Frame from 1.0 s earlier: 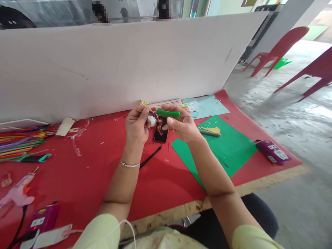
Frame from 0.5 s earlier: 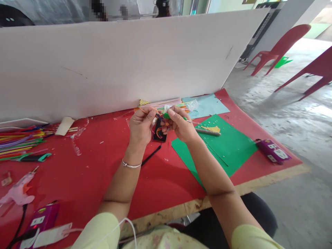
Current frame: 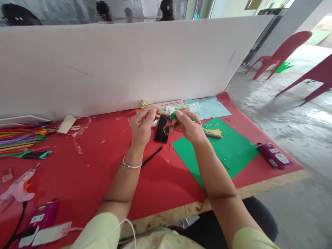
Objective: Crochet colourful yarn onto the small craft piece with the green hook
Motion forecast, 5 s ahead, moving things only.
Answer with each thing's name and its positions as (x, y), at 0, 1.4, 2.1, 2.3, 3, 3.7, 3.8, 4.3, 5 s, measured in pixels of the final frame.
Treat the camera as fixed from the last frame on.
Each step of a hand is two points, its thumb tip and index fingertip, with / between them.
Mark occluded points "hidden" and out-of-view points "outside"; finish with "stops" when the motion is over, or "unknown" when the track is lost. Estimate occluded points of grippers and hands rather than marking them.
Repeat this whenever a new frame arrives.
green crochet hook: (177, 117) (182, 115) (185, 112) (181, 116) (177, 117) (175, 117) (176, 118) (176, 121) (177, 121)
small multicoloured yarn crochet piece: (164, 119) (174, 118) (177, 117) (172, 120) (166, 118) (163, 118) (165, 117) (160, 121) (161, 120)
left hand: (156, 108)/(159, 110) (159, 110)/(164, 102) (165, 114)/(168, 115) (164, 114)/(163, 103) (164, 113)/(156, 99) (162, 114)/(153, 99) (162, 114)/(151, 99) (159, 116)/(159, 104) (160, 117)/(161, 107)
right hand: (176, 110)/(173, 121) (181, 106)/(180, 121) (186, 103)/(185, 119) (179, 107)/(179, 121) (175, 110)/(171, 121) (172, 111)/(168, 121) (175, 110)/(168, 121) (174, 120)/(166, 123) (176, 122)/(168, 122)

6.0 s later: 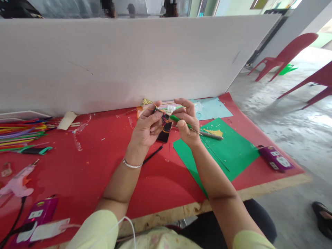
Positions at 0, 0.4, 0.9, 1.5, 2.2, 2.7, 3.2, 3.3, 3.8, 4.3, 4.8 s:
green crochet hook: (180, 121) (181, 122) (185, 121) (186, 123) (183, 125) (182, 125) (183, 126) (183, 125) (175, 126) (180, 125) (181, 125)
small multicoloured yarn crochet piece: (163, 118) (163, 118) (160, 119) (161, 119) (161, 119) (161, 118) (165, 119) (166, 120) (163, 117) (161, 119) (157, 119)
right hand: (178, 122)/(169, 122) (176, 124)/(171, 119) (177, 125)/(174, 119) (176, 126)/(173, 119) (174, 124)/(172, 118) (170, 125)/(172, 119) (172, 125)/(172, 117) (173, 124)/(171, 119) (168, 124)/(166, 116) (171, 125)/(169, 118) (170, 125)/(171, 119)

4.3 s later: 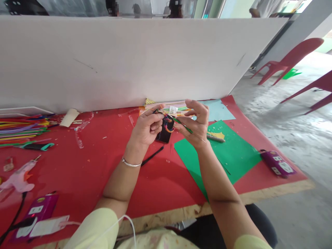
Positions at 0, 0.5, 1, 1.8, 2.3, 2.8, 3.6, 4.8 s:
green crochet hook: (183, 126) (184, 126) (187, 128) (181, 120) (182, 120) (187, 121) (191, 123) (191, 121)
small multicoloured yarn crochet piece: (164, 120) (160, 119) (158, 125) (164, 118) (166, 121) (172, 124) (173, 117) (172, 126)
left hand: (164, 117)/(164, 107) (161, 115)/(160, 106) (157, 122)/(162, 114) (167, 115)/(163, 106) (166, 109)/(163, 107) (171, 115)/(170, 114) (172, 116)/(171, 108) (169, 127)/(173, 116)
right hand: (174, 126)/(172, 119) (173, 126)/(174, 120) (177, 129)/(175, 128) (181, 111)/(168, 113) (179, 113)/(172, 121) (185, 103)/(178, 125) (190, 110)/(176, 120) (186, 110)/(181, 128)

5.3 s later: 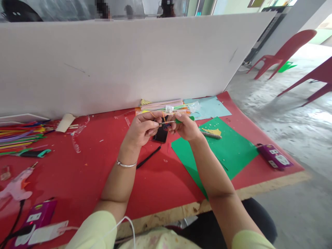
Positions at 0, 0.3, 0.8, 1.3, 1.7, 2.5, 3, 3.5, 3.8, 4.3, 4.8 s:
green crochet hook: (183, 120) (184, 120) (186, 122) (180, 129) (175, 138) (175, 134) (176, 134) (177, 131) (178, 129) (176, 134) (180, 132)
small multicoloured yarn crochet piece: (162, 126) (162, 126) (158, 122) (159, 121) (159, 120) (159, 119) (162, 117) (161, 122) (160, 121) (157, 122) (158, 124)
left hand: (158, 126)/(163, 116) (158, 126)/(163, 116) (158, 122)/(162, 113) (155, 119)/(161, 111) (154, 118)/(160, 107) (157, 115)/(158, 107) (158, 114)/(156, 106) (161, 120)/(160, 111) (158, 120)/(158, 113) (155, 120)/(156, 113) (155, 122)/(156, 117)
right hand: (174, 112)/(173, 128) (174, 113)/(171, 126) (171, 113)/(171, 128) (167, 120)/(169, 131) (161, 125)/(166, 131) (162, 123)/(163, 125) (163, 124)/(162, 124) (166, 133)/(161, 125) (165, 135)/(162, 123) (160, 130)/(163, 124) (163, 129)/(164, 127)

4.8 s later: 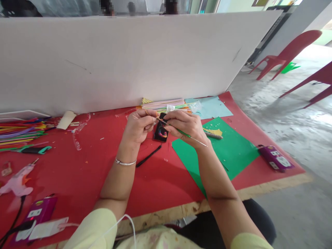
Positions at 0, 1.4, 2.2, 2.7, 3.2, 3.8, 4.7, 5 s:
green crochet hook: (182, 131) (181, 121) stops
small multicoloured yarn crochet piece: (160, 122) (164, 121) (164, 121) (162, 115) (162, 119) (165, 120) stops
left hand: (157, 121)/(158, 116) (163, 118)/(164, 110) (165, 116)/(161, 107) (163, 113)/(158, 106) (164, 114)/(161, 106) (164, 114)/(161, 107) (166, 118)/(163, 111) (166, 116)/(158, 103)
right hand: (165, 128)/(165, 126) (174, 109)/(164, 114) (184, 106)/(162, 105) (184, 108)/(164, 108) unknown

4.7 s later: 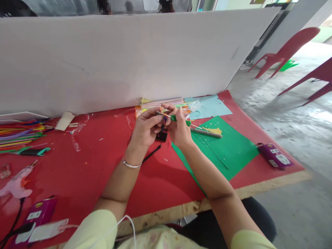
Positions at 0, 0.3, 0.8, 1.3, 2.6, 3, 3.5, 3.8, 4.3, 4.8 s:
green crochet hook: (181, 121) (180, 121) (180, 119) hidden (184, 122) (185, 123) (187, 124) (180, 122) (179, 123) (183, 122)
left hand: (165, 118)/(161, 111) (165, 116)/(156, 103) (165, 114)/(141, 89) (162, 115)/(152, 96) (161, 118)/(162, 103) (159, 119)/(160, 105) (157, 122)/(162, 108) (164, 119)/(158, 97) (162, 116)/(142, 92) (158, 119)/(162, 103)

